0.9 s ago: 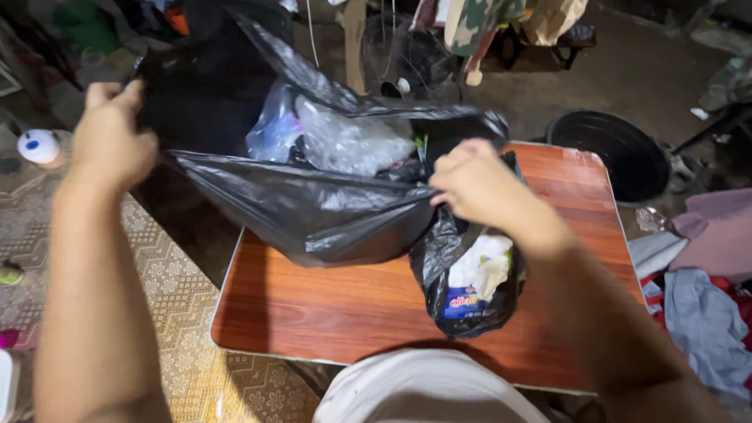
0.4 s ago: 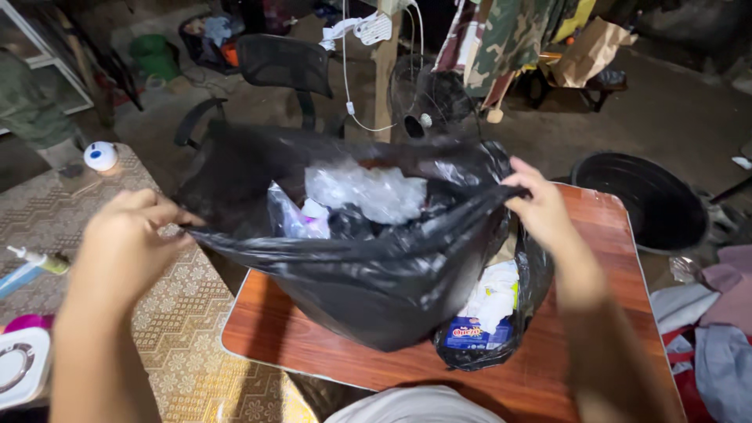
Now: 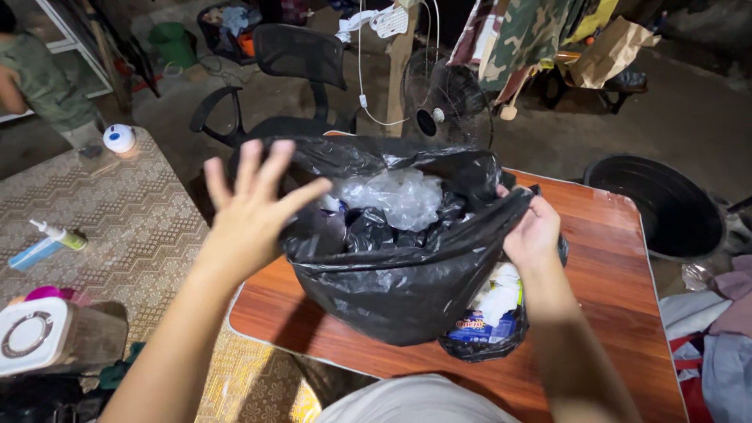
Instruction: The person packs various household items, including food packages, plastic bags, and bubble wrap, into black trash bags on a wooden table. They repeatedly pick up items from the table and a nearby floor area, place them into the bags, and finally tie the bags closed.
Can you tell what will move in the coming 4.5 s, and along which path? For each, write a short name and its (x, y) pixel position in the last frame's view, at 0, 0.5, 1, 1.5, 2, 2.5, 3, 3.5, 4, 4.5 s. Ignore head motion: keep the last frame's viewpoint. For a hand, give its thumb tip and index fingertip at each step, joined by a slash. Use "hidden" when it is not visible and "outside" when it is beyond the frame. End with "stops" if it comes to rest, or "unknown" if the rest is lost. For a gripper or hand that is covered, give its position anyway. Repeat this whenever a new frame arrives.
large black trash bag: (388, 241) (398, 260) (401, 233) (399, 220) (390, 233) (387, 238) (380, 227) (381, 226) (375, 242) (382, 238)
left hand: (281, 222)/(309, 191) (431, 203)/(446, 197) (424, 183)/(436, 182) (411, 155)/(403, 154) (432, 212)/(429, 209) (432, 215)/(439, 211) (428, 210)/(430, 189) (329, 166)/(337, 155) (389, 212)/(384, 209) (396, 221)/(386, 209)
right hand: (527, 193)/(516, 192) (465, 184)/(458, 195) (445, 260)/(454, 216) (508, 283)/(529, 229) (504, 194)/(494, 198) (397, 223)/(433, 189) (406, 218)/(408, 210) (410, 214)/(410, 210) (397, 233)/(401, 241) (401, 232)/(408, 192)

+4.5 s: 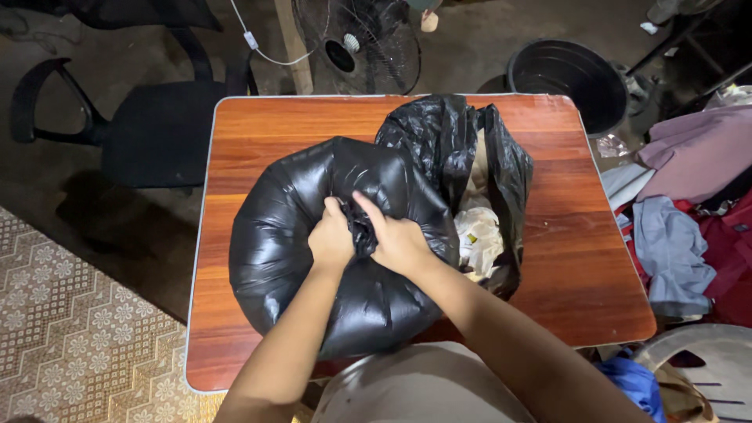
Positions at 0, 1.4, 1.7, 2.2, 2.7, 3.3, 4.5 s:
large black trash bag: (343, 247) (346, 257) (345, 257) (352, 246) (359, 242) stops
left hand: (352, 217)/(336, 206) (355, 218)/(372, 157) (375, 236)/(370, 211) (292, 176)/(306, 168) (342, 166)/(364, 197) (390, 209)/(396, 202) (384, 223)/(384, 211)
right hand: (365, 239)/(359, 192) (355, 221)/(350, 202) (362, 215)/(360, 204) (457, 152)/(410, 151) (405, 191)/(392, 187) (400, 183)/(385, 175) (382, 212)/(366, 185)

